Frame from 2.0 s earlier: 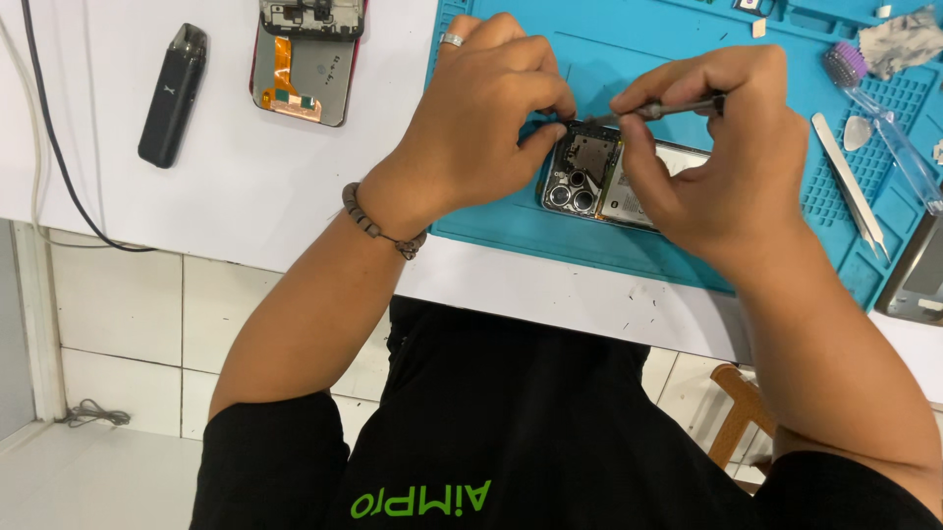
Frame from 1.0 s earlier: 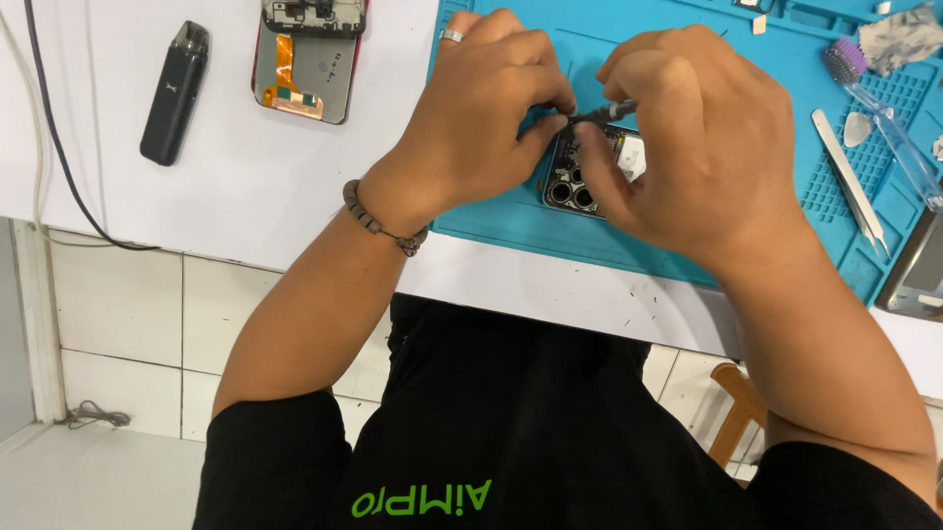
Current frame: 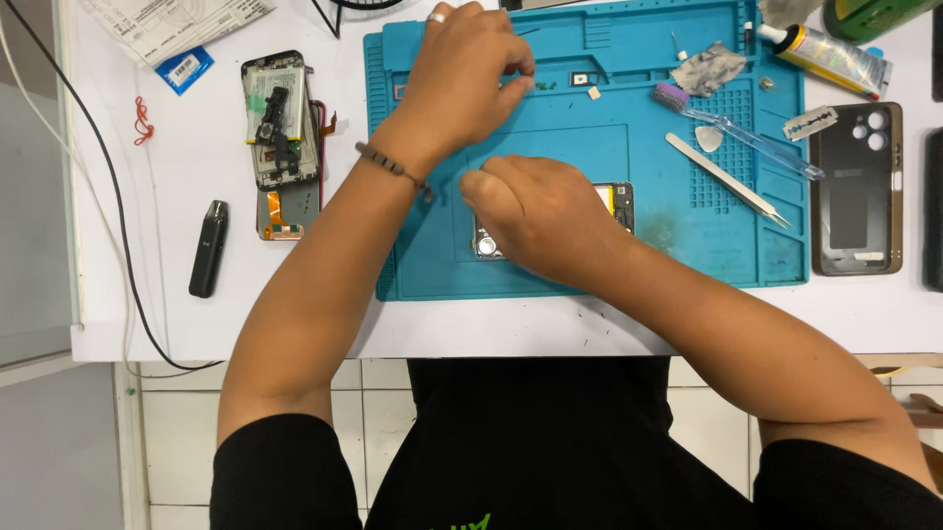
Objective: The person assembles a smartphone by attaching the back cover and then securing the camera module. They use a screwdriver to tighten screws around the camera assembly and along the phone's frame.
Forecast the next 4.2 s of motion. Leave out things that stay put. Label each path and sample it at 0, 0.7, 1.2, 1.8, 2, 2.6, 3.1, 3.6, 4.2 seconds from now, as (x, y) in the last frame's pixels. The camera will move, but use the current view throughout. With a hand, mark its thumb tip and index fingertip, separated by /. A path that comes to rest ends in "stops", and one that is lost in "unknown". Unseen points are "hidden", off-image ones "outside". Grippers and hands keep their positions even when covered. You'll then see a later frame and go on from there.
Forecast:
silver precision screwdriver: hidden (744, 77) (734, 81) (719, 85) (704, 97) (677, 101) (694, 109) (684, 122) (671, 149)
left hand: (533, 76)/(522, 82) (522, 59)/(536, 86) (546, 62)/(540, 75) (586, 101)/(583, 64) (577, 108)/(571, 82) (532, 115)/(535, 100) (572, 118)/(565, 95) (573, 121)/(564, 102) (604, 196)/(636, 145)
right hand: (487, 184)/(481, 193) (724, 51)/(806, 45) (719, 64)/(785, 39) (703, 79)/(775, 58) (697, 88)/(761, 70) (658, 93)/(715, 75) (683, 101)/(749, 86) (662, 127)/(732, 120) (657, 157)/(675, 126)

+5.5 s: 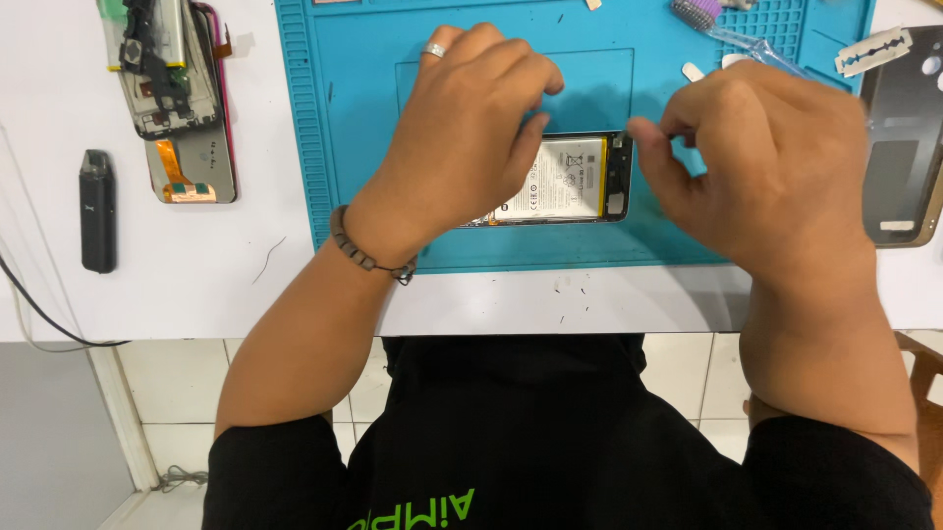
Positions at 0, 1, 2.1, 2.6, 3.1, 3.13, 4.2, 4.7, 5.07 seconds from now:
silver precision screwdriver: (684, 132) (666, 120) (675, 119) (690, 131) (725, 135) (761, 135) (724, 175) hidden hidden
silver metal tweezers: (695, 75) (695, 75) (695, 75) (695, 75) (695, 75) (695, 75) (877, 125) (660, 155) (657, 154)
left hand: (539, 109)/(548, 104) (524, 98)/(518, 130) (522, 112)/(528, 143) (555, 122)/(530, 140) (558, 126)/(536, 137) (559, 127)/(536, 137) (565, 132)/(541, 131) (565, 138)/(547, 137) (568, 142)/(545, 146)
right hand: (646, 103)/(688, 124) (633, 129)/(670, 100) (619, 134)/(687, 94) (627, 121)/(702, 120) (708, 115)/(762, 144) (729, 120)/(787, 152) outside/(901, 97) (655, 158)/(656, 141) (652, 159)/(653, 138)

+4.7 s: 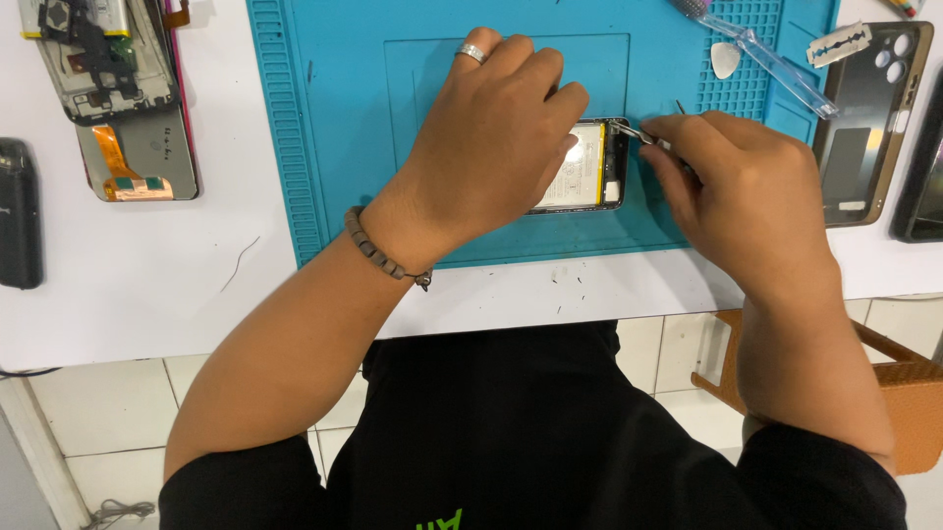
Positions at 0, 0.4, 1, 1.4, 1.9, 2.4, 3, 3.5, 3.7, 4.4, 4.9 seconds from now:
silver metal tweezers: (659, 143) (655, 142) (645, 140) (643, 138) (660, 141) (649, 139) (640, 134) (641, 135) (656, 133) (640, 132) (646, 129)
right hand: (654, 146)/(654, 129) (650, 147)/(651, 127) (646, 142)/(648, 128) (643, 142)/(645, 128) (641, 137)/(650, 134) (642, 130)/(648, 129) (642, 132)/(644, 132) (641, 132)/(642, 132) (652, 132)/(651, 124) (643, 128)/(644, 125) (643, 129)/(639, 118)

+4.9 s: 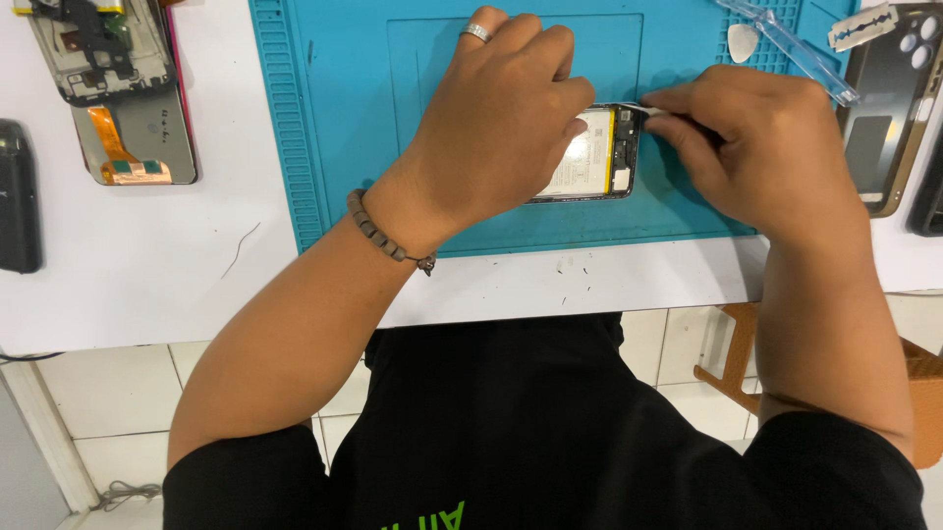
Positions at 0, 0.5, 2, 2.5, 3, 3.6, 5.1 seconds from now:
silver precision screwdriver: hidden hidden (719, 136) (727, 154) (799, 153) (848, 143) (744, 99)
silver metal tweezers: (660, 113) (690, 104) (808, 91) (888, 118) stops
left hand: (578, 121)/(559, 121) (583, 117)/(568, 113) (552, 71)/(542, 63) unknown
right hand: (655, 115)/(651, 103) (653, 113)/(649, 90) (776, 104)/(793, 80) (755, 178)/(759, 168) (814, 145)/(847, 143) (855, 127)/outside (722, 101)/(792, 49)

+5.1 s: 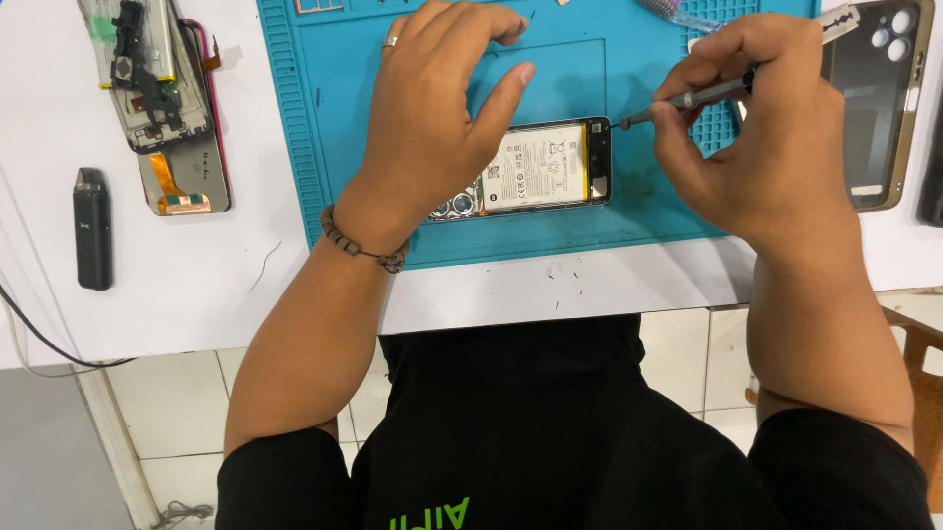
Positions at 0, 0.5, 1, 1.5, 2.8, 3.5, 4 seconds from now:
silver precision screwdriver: (690, 100) (680, 103) (661, 112) (659, 100) (737, 60) (732, 58) (733, 81)
left hand: (523, 65)/(521, 44) (501, 54)/(505, 38) (485, 46)/(480, 54) (457, 45)/(472, 64) (576, 97)/(567, 74) (566, 95)/(549, 71) (571, 93)/(551, 68)
right hand: (669, 103)/(713, 51) (657, 110)/(693, 67) (618, 97)/(666, 79) (643, 106)/(658, 85) (719, 36)/outside (723, 39)/(836, 6) (709, 86)/(818, 55)

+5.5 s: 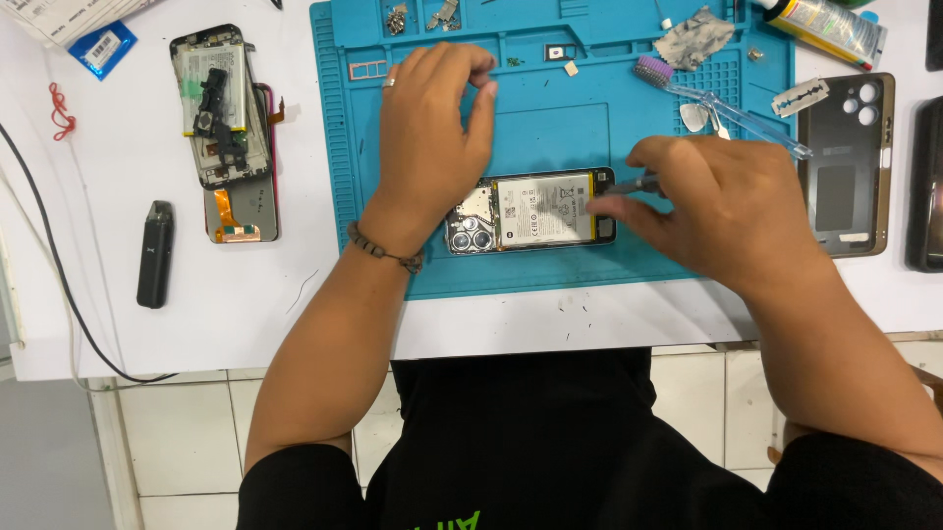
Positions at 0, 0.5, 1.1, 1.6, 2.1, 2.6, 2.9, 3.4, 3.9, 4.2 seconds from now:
silver precision screwdriver: (645, 184) (645, 181) (649, 181) (642, 181) (640, 184) (730, 144) (715, 142) (710, 141) (705, 147) (702, 149)
left hand: (489, 88)/(495, 78) (510, 38)/(500, 70) (490, 33)/(506, 71) (500, 30)/(511, 67) (504, 46)/(495, 59) (570, 160)/(558, 141) (582, 175)/(578, 127) (584, 172)/(576, 130) (591, 166)/(591, 141) (594, 183)/(598, 132)
right hand: (600, 197)/(647, 162) (629, 178)/(637, 168) (629, 176)/(642, 166) (618, 181)/(630, 157) (603, 175)/(627, 156) (712, 126)/(795, 102) (698, 126)/(771, 102) (697, 123)/(769, 103) (674, 147)/(748, 121) (672, 142)/(734, 118)

